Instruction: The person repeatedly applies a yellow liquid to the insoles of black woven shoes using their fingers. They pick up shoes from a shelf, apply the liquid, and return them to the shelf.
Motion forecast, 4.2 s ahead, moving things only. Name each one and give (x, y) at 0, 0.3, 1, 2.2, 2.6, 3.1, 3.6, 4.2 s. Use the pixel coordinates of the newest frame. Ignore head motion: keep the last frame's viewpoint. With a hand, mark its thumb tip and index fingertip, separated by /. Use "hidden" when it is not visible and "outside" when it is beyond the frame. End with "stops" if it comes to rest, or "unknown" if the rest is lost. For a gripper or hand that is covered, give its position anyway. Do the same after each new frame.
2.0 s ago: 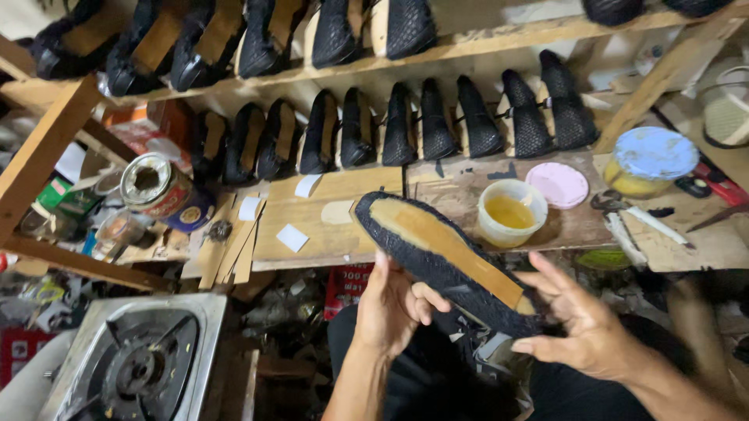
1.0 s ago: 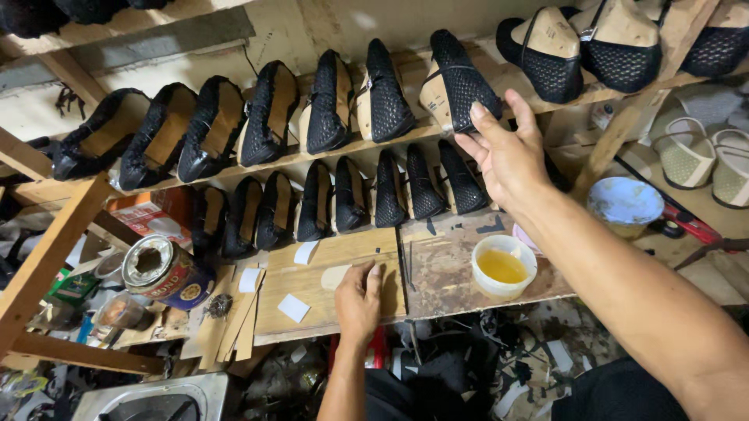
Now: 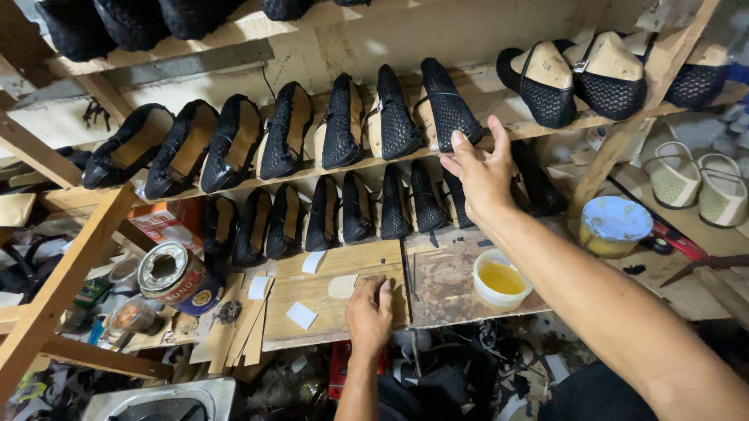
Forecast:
black woven shoe on a wooden last: (538, 84) (538, 84) (538, 84) (540, 90) (533, 86) (567, 136) (459, 353) (451, 381)
left hand: (386, 282)/(383, 277) (385, 284)/(382, 281) (384, 284)/(382, 281) (387, 300)/(386, 297) (390, 296)/(387, 288) (396, 282)/(392, 280) (437, 335)/(445, 311) (429, 375)/(434, 347)
right hand: (450, 123)/(490, 99) (450, 132)/(499, 109) (551, 107)/(588, 61) (528, 136)/(588, 75) (524, 126)/(571, 66) (572, 198)/(616, 151) (527, 392)/(510, 342) (489, 317)/(489, 272)

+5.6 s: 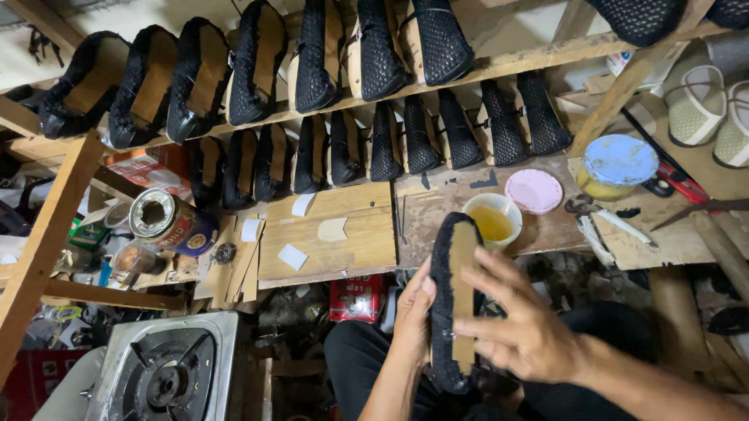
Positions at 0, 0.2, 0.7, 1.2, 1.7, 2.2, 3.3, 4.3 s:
black woven shoe on a wooden last: (456, 302) (434, 301) (427, 310) (424, 307) (446, 307) (461, 312) (433, 311) (458, 327)
left hand: (428, 278)/(439, 253) (405, 286)/(415, 252) (394, 282)/(417, 261) (391, 277)/(414, 258) (415, 272)/(441, 255) (432, 277)/(455, 253) (394, 293)/(404, 258) (425, 289)/(451, 261)
right hand: (479, 344)/(462, 327) (484, 251)/(483, 230) (484, 260)/(485, 218) (470, 249)/(474, 208) (483, 311)/(465, 287) (471, 349)/(450, 323) (476, 244)/(479, 224) (461, 299)/(445, 265)

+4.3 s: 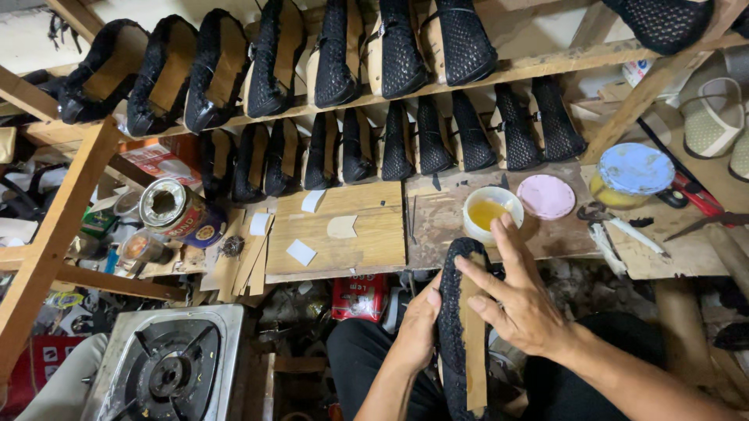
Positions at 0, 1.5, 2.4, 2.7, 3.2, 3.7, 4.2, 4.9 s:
black woven shoe on a wooden last: (466, 330) (444, 332) (458, 329) (458, 331) (458, 331) (451, 327) (411, 308) (454, 291)
left hand: (434, 290)/(460, 264) (412, 314)/(430, 276) (435, 325)/(443, 274) (439, 326)/(444, 277) (441, 327)/(441, 277) (411, 306)/(426, 271) (374, 294)/(405, 275) (429, 278)/(434, 243)
right hand: (470, 301)/(455, 267) (486, 237)/(502, 237) (456, 305)/(445, 273) (460, 311)/(448, 286) (464, 305)/(452, 282) (467, 273)/(460, 260) (476, 239)/(493, 225) (466, 348)/(445, 324)

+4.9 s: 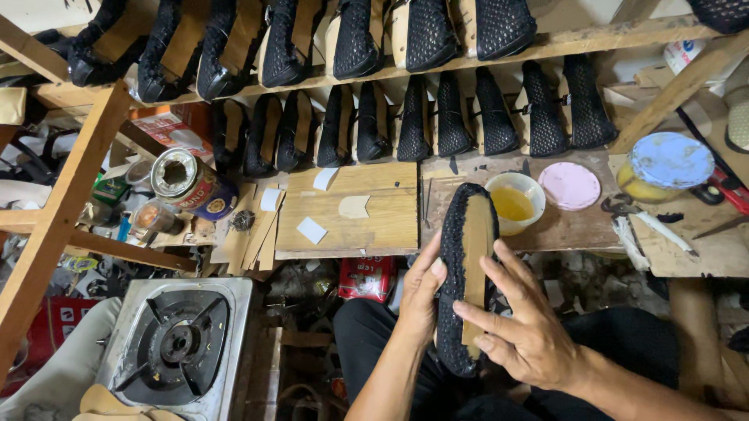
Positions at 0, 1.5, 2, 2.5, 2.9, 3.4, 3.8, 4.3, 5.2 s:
black woven shoe on a wooden last: (467, 278) (469, 259) (479, 273) (472, 266) (478, 274) (483, 288) (468, 286) (425, 304) (442, 313)
left hand: (442, 264)/(448, 228) (445, 248)/(456, 219) (457, 253)/(478, 230) (453, 254)/(458, 220) (456, 274)/(457, 229) (459, 285)/(466, 239) (442, 284)/(445, 238) (437, 309)/(445, 263) (419, 296)/(430, 259)
right hand: (477, 337)/(457, 312) (475, 347)/(456, 315) (484, 362)/(463, 341) (493, 376)/(476, 354) (488, 361)/(471, 339) (495, 340)/(478, 318) (516, 307)/(506, 263) (519, 308)/(537, 236) (511, 253)/(493, 247)

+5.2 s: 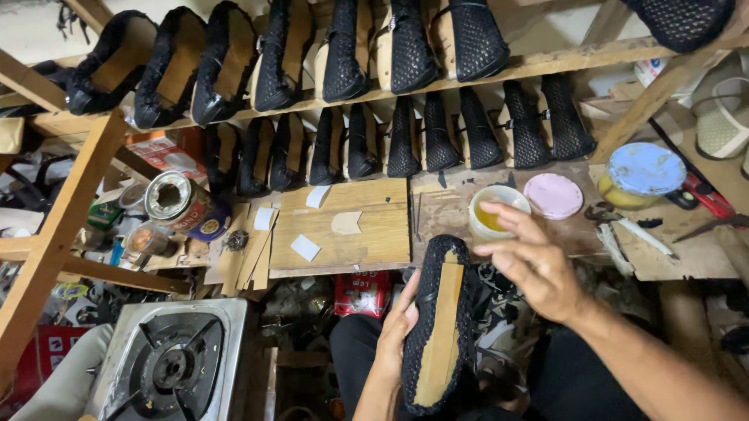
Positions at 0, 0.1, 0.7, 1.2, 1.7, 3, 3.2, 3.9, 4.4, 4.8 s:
black woven shoe on a wooden last: (437, 325) (442, 325) (450, 330) (448, 331) (453, 331) (431, 333) (430, 338) (424, 321) (433, 317) (451, 317)
left hand: (413, 309)/(423, 272) (420, 309)/(430, 273) (428, 311)/(438, 274) (428, 313)/(434, 275) (434, 316)/(438, 275) (404, 315)/(429, 276) (403, 324)/(429, 281) (392, 308)/(409, 271) (408, 307)/(408, 269) (424, 308)/(423, 267)
right hand: (500, 262)/(483, 258) (491, 273)/(470, 256) (474, 283)/(456, 261) (468, 296)/(454, 279) (473, 281)/(467, 261) (473, 340)/(459, 320) (496, 297)/(479, 269) (476, 246)/(482, 219) (490, 235)/(497, 250) (461, 309)/(445, 281)

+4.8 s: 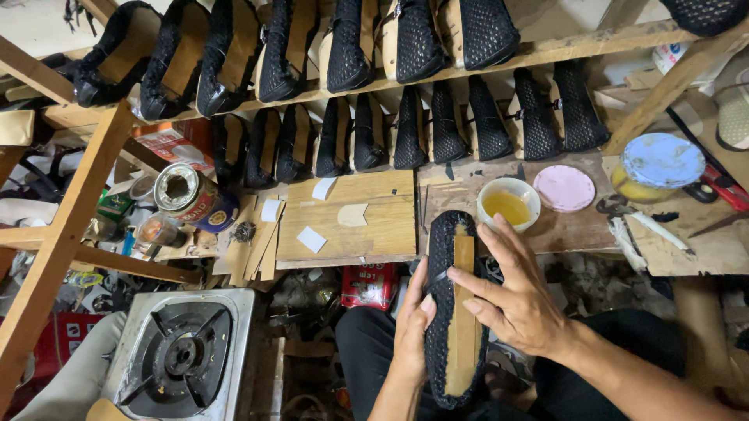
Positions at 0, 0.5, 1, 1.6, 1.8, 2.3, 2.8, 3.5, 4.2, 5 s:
black woven shoe on a wooden last: (456, 310) (447, 302) (436, 302) (442, 279) (448, 264) (470, 261) (460, 263) (452, 264) (463, 277) (461, 280)
left hand: (429, 301)/(429, 260) (425, 296)/(420, 254) (409, 288)/(417, 260) (409, 276)/(416, 243) (420, 264)/(421, 228) (441, 260)/(442, 221) (430, 256)/(436, 223) (423, 258)/(428, 226) (435, 259)/(440, 228) (428, 264)/(443, 240)
right hand: (467, 302)/(450, 274) (460, 339)/(443, 311) (462, 345)/(448, 313) (492, 214)/(510, 207) (520, 216)/(505, 222) (480, 309)/(461, 273) (481, 321)/(470, 301) (512, 210)/(512, 227) (471, 328)/(450, 305) (466, 354)/(447, 328)

